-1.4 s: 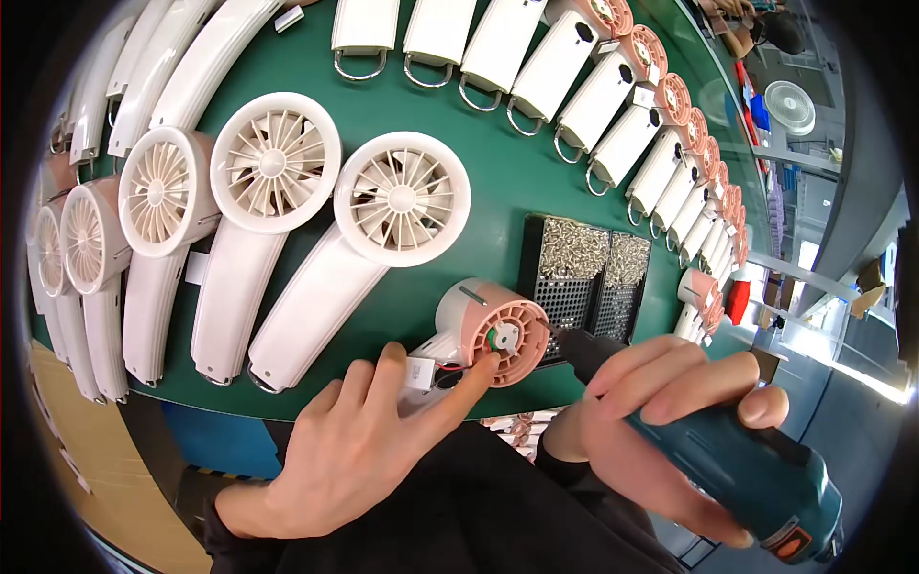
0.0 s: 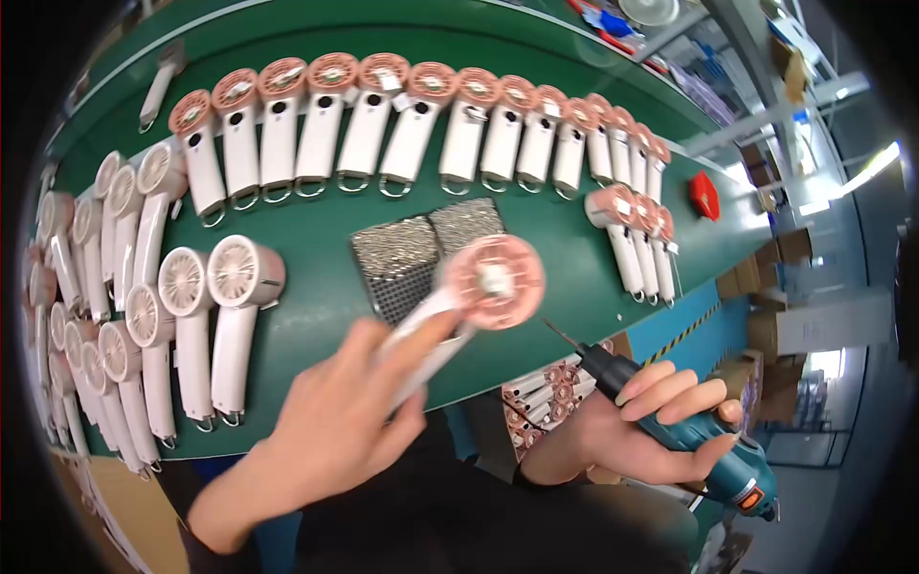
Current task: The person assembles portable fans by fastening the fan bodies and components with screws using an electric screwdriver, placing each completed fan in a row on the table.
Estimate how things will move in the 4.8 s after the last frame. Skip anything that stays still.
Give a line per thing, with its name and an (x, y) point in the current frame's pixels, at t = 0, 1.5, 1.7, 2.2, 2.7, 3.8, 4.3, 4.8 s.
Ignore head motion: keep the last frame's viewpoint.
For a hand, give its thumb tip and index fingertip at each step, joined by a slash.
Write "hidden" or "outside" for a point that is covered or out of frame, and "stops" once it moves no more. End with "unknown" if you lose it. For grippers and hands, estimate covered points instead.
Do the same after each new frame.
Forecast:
teal electric screwdriver: (686, 430) (685, 390) (689, 327) (636, 217) (646, 220) (653, 279) (502, 297) (458, 310)
white and pink handheld fan: (452, 313) (596, 237) stops
white and pink handheld fan: (161, 83) (161, 83) (161, 83) (161, 83) (214, 11) (347, 325) (334, 307) (342, 296)
left hand: (412, 394)/(438, 316) (510, 331)/(525, 306) (512, 349)/(522, 302) (221, 54)/(191, 51) (212, 27)/(212, 36) (378, 365)/(345, 335) (336, 345)/(333, 338) (340, 343)/(335, 315)
right hand: (731, 456)/(740, 402) (709, 373)/(700, 347) (714, 306)/(704, 277) (599, 193)/(599, 191) (613, 194)/(613, 196) (638, 237)/(642, 234) (502, 280)/(506, 232) (439, 287)/(465, 260)

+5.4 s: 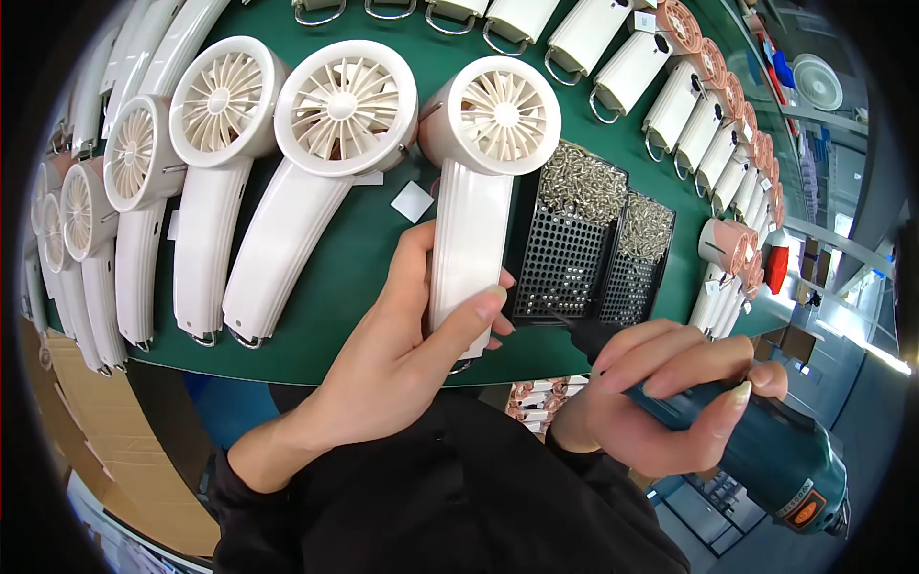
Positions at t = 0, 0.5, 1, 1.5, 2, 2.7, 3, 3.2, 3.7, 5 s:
teal electric screwdriver: (725, 423) (717, 427) (717, 443) (655, 493) (605, 514) (729, 439) (707, 428) (698, 441) (706, 451) (552, 569)
white and pink handheld fan: (477, 201) (478, 200) (479, 199) (479, 197) (482, 195) (408, 309) (395, 341) (396, 341) (401, 341) (402, 336)
left hand: (489, 299)/(477, 244) (488, 297)/(476, 242) (492, 297)/(478, 242) (492, 297)/(475, 237) (486, 298)/(470, 230) (371, 379)/(361, 320) (349, 404)/(341, 353) (347, 406)/(328, 354) (345, 403)/(413, 363) (342, 398)/(411, 348)
right hand: (745, 409)/(773, 364) (727, 411)/(739, 373) (756, 460)/(784, 403) (693, 553)/(768, 480) outside/(680, 546) (759, 449)/(788, 395) (718, 419)/(745, 370) (701, 431)/(737, 392) (735, 459)/(771, 409) outside/(609, 554)

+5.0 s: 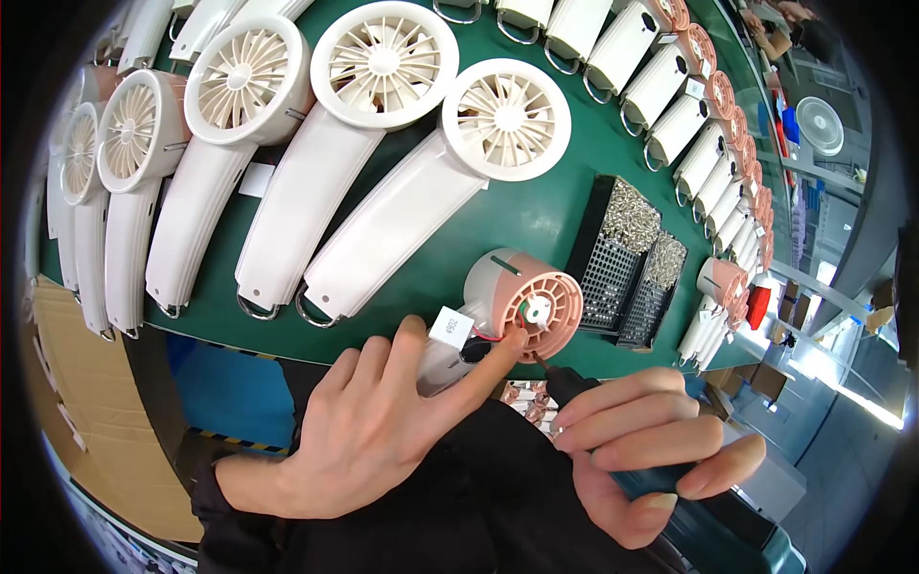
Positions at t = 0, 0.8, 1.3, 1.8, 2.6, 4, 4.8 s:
teal electric screwdriver: (675, 481) (735, 400) (737, 405) (739, 438) (701, 481) (752, 387) (747, 457)
white and pink handheld fan: (485, 327) (487, 318) (487, 319) (489, 332) (489, 333) (491, 308) (505, 320)
left hand: (417, 383)/(507, 338) (429, 375)/(502, 325) (436, 374)/(501, 325) (425, 387)/(502, 340) (429, 388)/(500, 341) (444, 358)/(522, 292) (444, 371)/(529, 319)
right hand: (648, 512)/(706, 463) (739, 381)/(755, 365) (734, 386)/(749, 366) (775, 457)/(796, 418) (690, 485)/(739, 433) (756, 358)/(762, 353) (777, 508)/(812, 458)

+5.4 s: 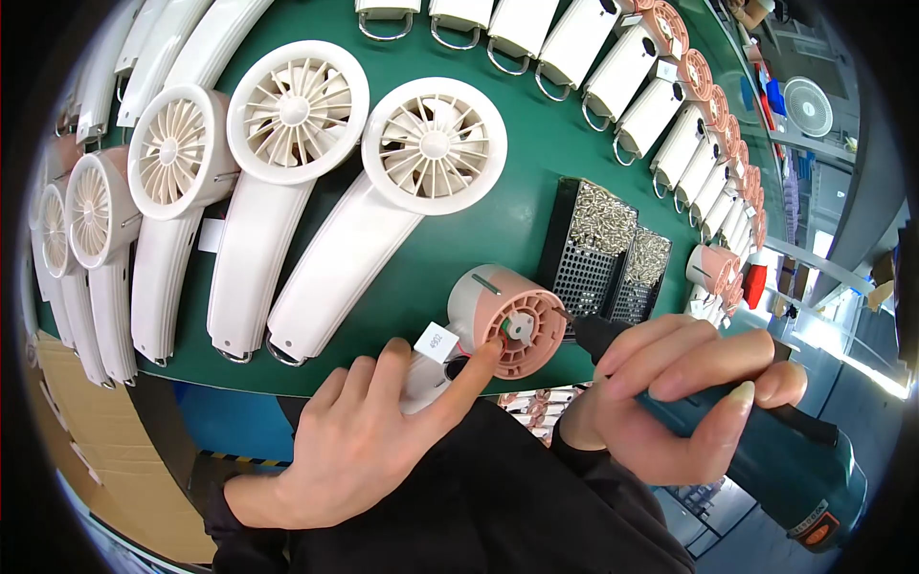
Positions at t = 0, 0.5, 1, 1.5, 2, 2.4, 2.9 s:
teal electric screwdriver: (732, 428) (778, 461) (721, 494) (684, 506) (689, 485) (683, 497) (715, 474)
white and pink handheld fan: (464, 347) (469, 343) (534, 394) (733, 323) (705, 316) (723, 343) (746, 376)
left hand: (412, 397)/(483, 348) (409, 401)/(488, 349) (472, 466)/(560, 408) (712, 344)/(735, 313) (686, 348)/(705, 290) (707, 340)/(724, 300) unknown
right hand: (742, 415)/(771, 370) (710, 423)/(756, 384) (729, 473)/(741, 466) (699, 488)/(703, 484) (702, 463)/(706, 458) (694, 465)/(700, 464) (730, 443)/(736, 438)

